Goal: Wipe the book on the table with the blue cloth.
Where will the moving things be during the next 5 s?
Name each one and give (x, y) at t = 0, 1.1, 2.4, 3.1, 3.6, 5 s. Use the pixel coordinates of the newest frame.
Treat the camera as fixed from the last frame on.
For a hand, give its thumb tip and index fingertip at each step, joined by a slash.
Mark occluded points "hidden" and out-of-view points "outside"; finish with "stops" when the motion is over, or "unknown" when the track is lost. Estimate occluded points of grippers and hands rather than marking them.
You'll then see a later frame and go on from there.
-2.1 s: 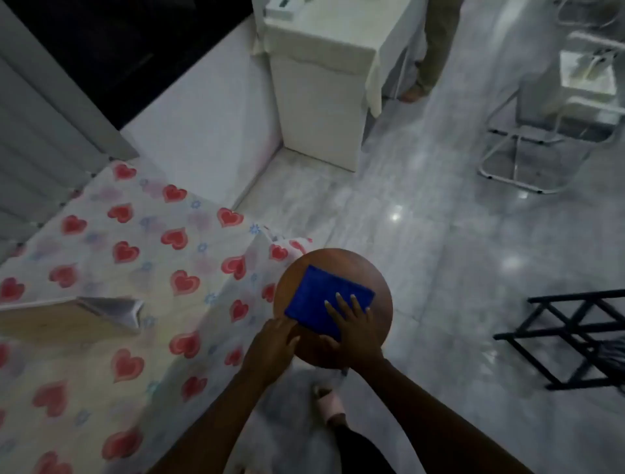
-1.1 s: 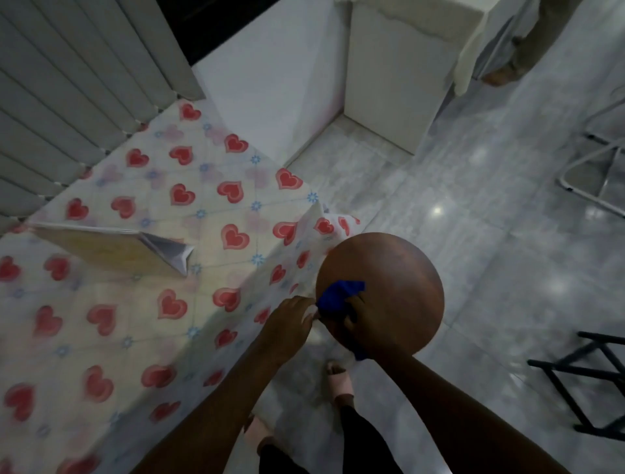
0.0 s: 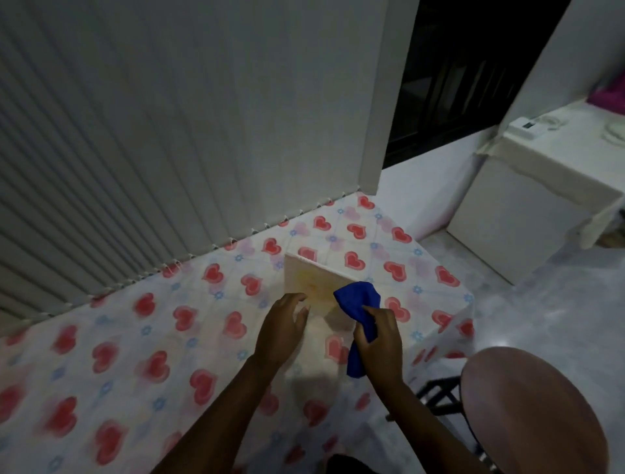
blue cloth: (358, 308) (321, 264) (268, 289) (243, 323) (240, 320) (240, 310)
cream desk calendar book: (320, 286) (286, 310) (262, 326) (270, 326) (265, 321) (258, 317)
left hand: (306, 308)/(306, 296) (246, 284)/(254, 285) (212, 305)/(224, 300) (206, 315)/(214, 306) (203, 312)/(203, 303) (190, 307)/(194, 298)
right hand: (358, 329)/(365, 311) (327, 267)/(326, 253) (263, 306)/(262, 283) (239, 356)/(225, 333) (239, 346)/(227, 324) (239, 332)/(231, 313)

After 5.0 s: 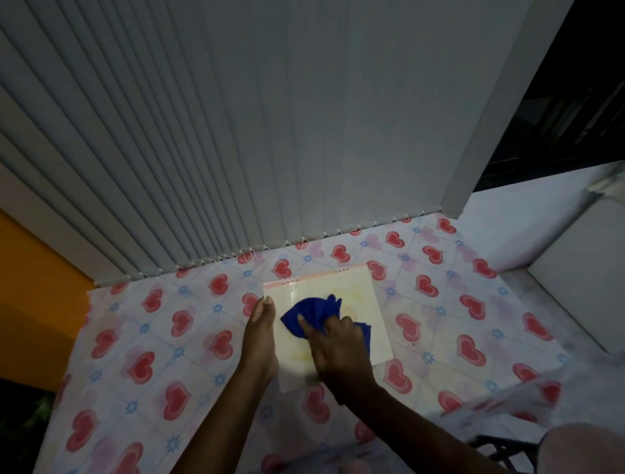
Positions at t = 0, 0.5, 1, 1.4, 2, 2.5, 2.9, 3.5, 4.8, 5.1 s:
blue cloth: (316, 314) (360, 288) (336, 310) (343, 294) (332, 313) (318, 325) (324, 304) (328, 291) (304, 334) (344, 262)
cream desk calendar book: (326, 324) (323, 321) (316, 320) (314, 317) (320, 303) (324, 306) (328, 313) (336, 318) (332, 314) (322, 318)
left hand: (271, 299)/(274, 291) (272, 297)/(276, 292) (265, 299)/(273, 296) (266, 296)/(273, 291) (267, 286)/(275, 284) (266, 289)/(272, 288) (272, 290)/(280, 285) (283, 293)/(297, 291) (269, 292)/(287, 290) (269, 289)/(280, 284)
right hand: (313, 335)/(307, 314) (351, 301)/(358, 281) (330, 333)/(333, 310) (334, 314)/(337, 290) (327, 336)/(321, 316) (314, 350)/(307, 330) (317, 323)/(314, 305) (319, 311)/(318, 285) (307, 369)/(287, 348) (339, 276)/(337, 256)

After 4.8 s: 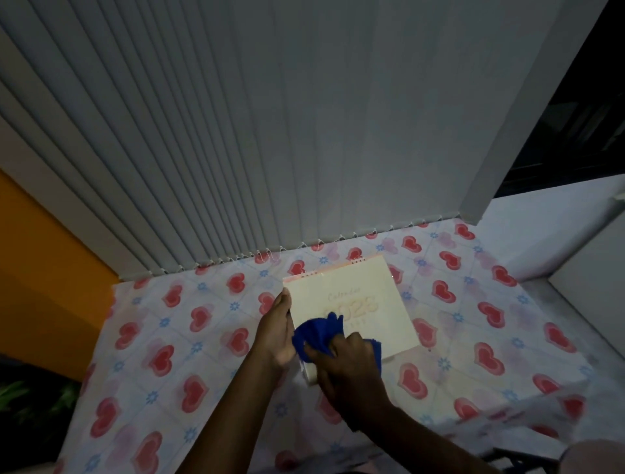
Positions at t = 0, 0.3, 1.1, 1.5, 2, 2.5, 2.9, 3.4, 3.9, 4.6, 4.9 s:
blue cloth: (322, 333) (362, 264) (362, 294) (351, 280) (337, 277) (323, 293) (358, 301) (369, 277) (349, 278) (352, 287) (343, 301)
cream desk calendar book: (350, 315) (339, 318) (332, 309) (337, 303) (348, 304) (349, 299) (336, 309) (338, 310) (345, 309) (336, 315) (319, 328)
left hand: (289, 291)/(306, 290) (288, 288)/(299, 284) (278, 288)/(290, 287) (279, 287)/(289, 284) (285, 288)/(296, 287) (282, 284)/(293, 286) (274, 288)/(281, 289) (282, 286)/(290, 289) (290, 285)/(296, 285) (290, 292)/(297, 290) (277, 303)/(279, 301)
right hand: (325, 368)/(305, 346) (357, 278)/(356, 257) (352, 313)/(353, 291) (345, 299)/(345, 274) (334, 297)/(331, 275) (318, 315)/(309, 292) (348, 324)/(350, 297) (360, 297)/(363, 271) (344, 300)/(342, 273) (347, 306)/(346, 279) (343, 327)/(338, 299)

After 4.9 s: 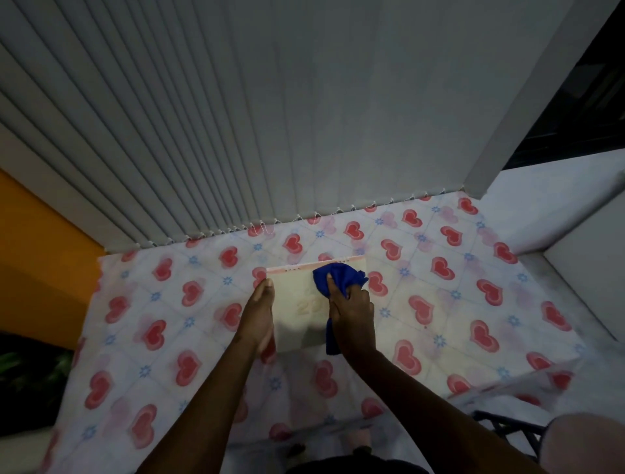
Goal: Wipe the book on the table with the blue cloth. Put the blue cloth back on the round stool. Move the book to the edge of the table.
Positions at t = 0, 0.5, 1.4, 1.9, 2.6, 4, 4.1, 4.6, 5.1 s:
blue cloth: (340, 281) (327, 303) (364, 346) (555, 443) outside outside outside outside hidden
cream desk calendar book: (314, 305) (296, 312) (297, 319) (297, 319) (297, 319) (297, 319) (297, 319) (301, 319) (288, 254)
left hand: (271, 282)/(273, 279) (247, 298)/(248, 292) (305, 365)/(301, 353) (487, 436)/(487, 420) outside (271, 356)/(261, 342) (267, 350)/(252, 334) (254, 324)/(250, 329) (249, 251)/(250, 254)
right hand: (339, 307)/(335, 278) (328, 327)/(322, 297) (361, 369)/(359, 338) (530, 464)/(542, 432) outside (335, 342)/(353, 318) (330, 338)/(349, 316) (327, 314)/(331, 306) (315, 243)/(318, 236)

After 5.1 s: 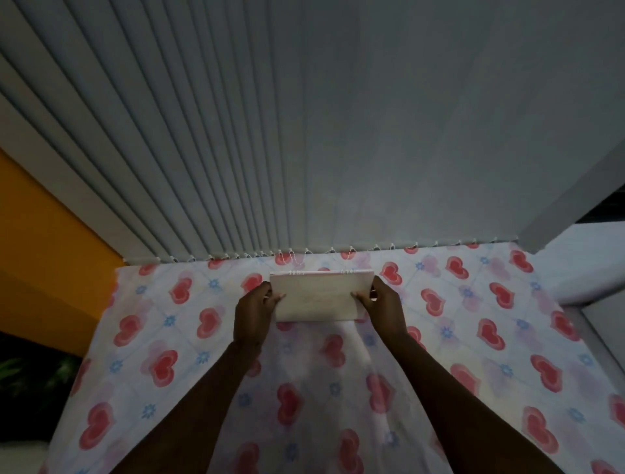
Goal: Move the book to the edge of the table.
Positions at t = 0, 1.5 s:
cream desk calendar book: (320, 296) (314, 268)
left hand: (281, 293)/(282, 298) (276, 264)/(271, 255)
right hand: (356, 293)/(360, 285) (346, 268)/(357, 255)

